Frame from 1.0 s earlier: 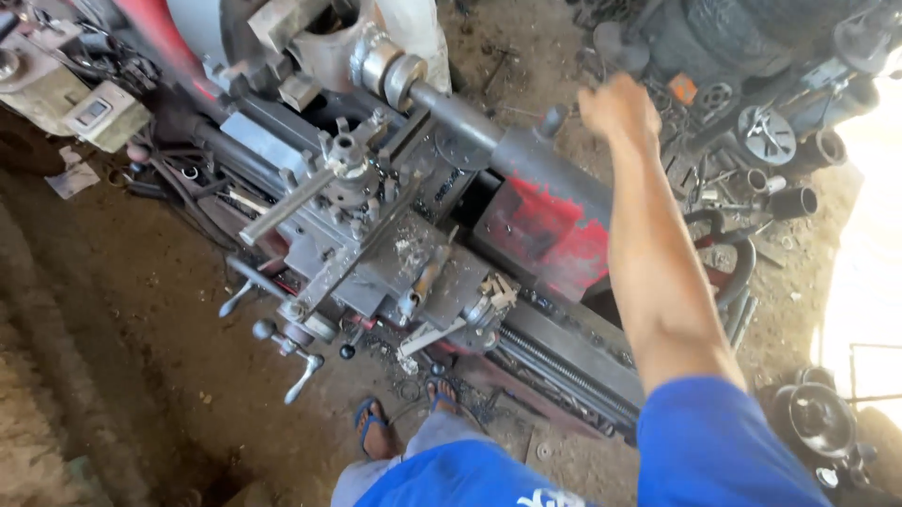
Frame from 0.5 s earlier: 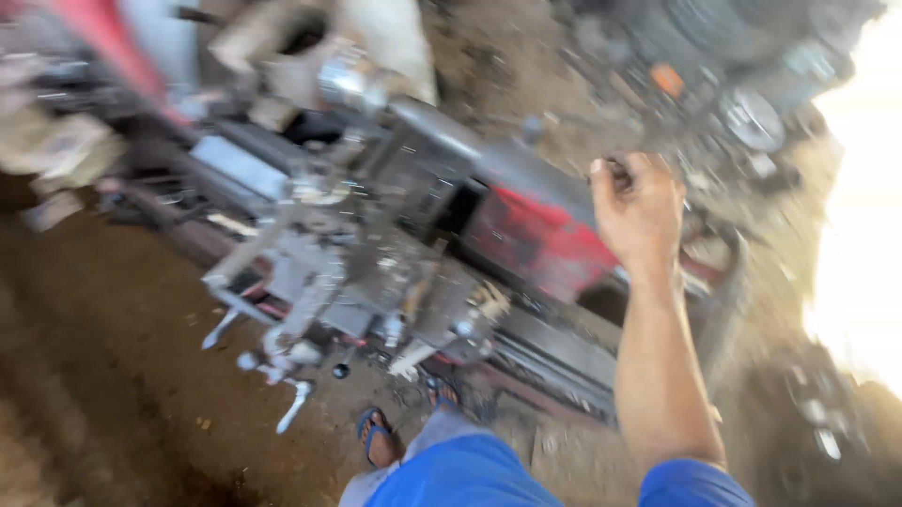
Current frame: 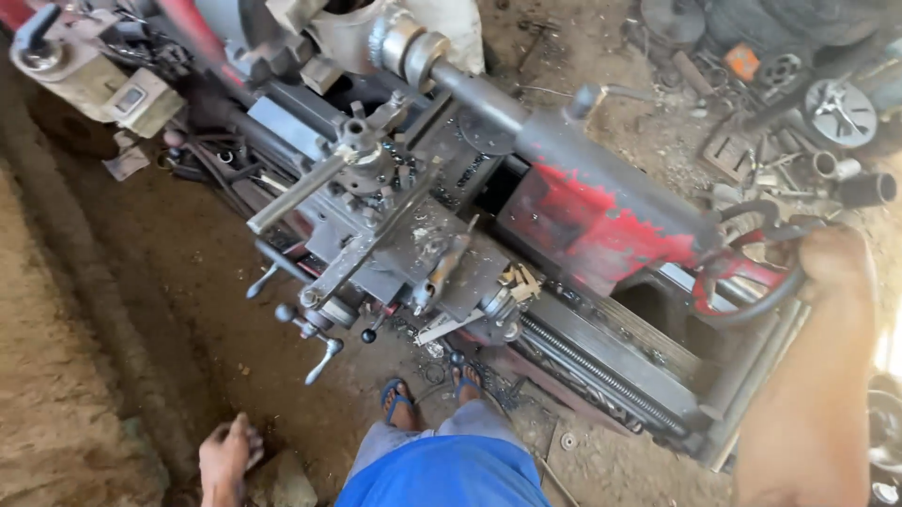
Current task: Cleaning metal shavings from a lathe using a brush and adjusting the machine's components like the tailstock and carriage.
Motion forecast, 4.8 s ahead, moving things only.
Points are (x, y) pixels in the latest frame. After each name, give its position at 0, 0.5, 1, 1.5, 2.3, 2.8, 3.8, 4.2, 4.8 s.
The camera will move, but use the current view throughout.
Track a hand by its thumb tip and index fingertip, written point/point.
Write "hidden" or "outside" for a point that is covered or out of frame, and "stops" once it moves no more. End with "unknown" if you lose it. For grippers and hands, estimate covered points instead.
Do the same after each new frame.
red and black tailstock handwheel: (761, 276) (748, 272) (752, 265) (738, 294) stops
left hand: (244, 416)/(252, 430) (304, 471)/(310, 487) (306, 462)/(317, 477) (273, 384)/(275, 398) (358, 506)/outside (387, 505)/outside (418, 424)/(400, 429) (474, 388)/(467, 386) (324, 429)/(311, 446)
right hand: (800, 239)/(788, 228) (763, 294)/(766, 295) (712, 307)/(750, 307) (553, 477)/(555, 479) outside outside outside outside outside

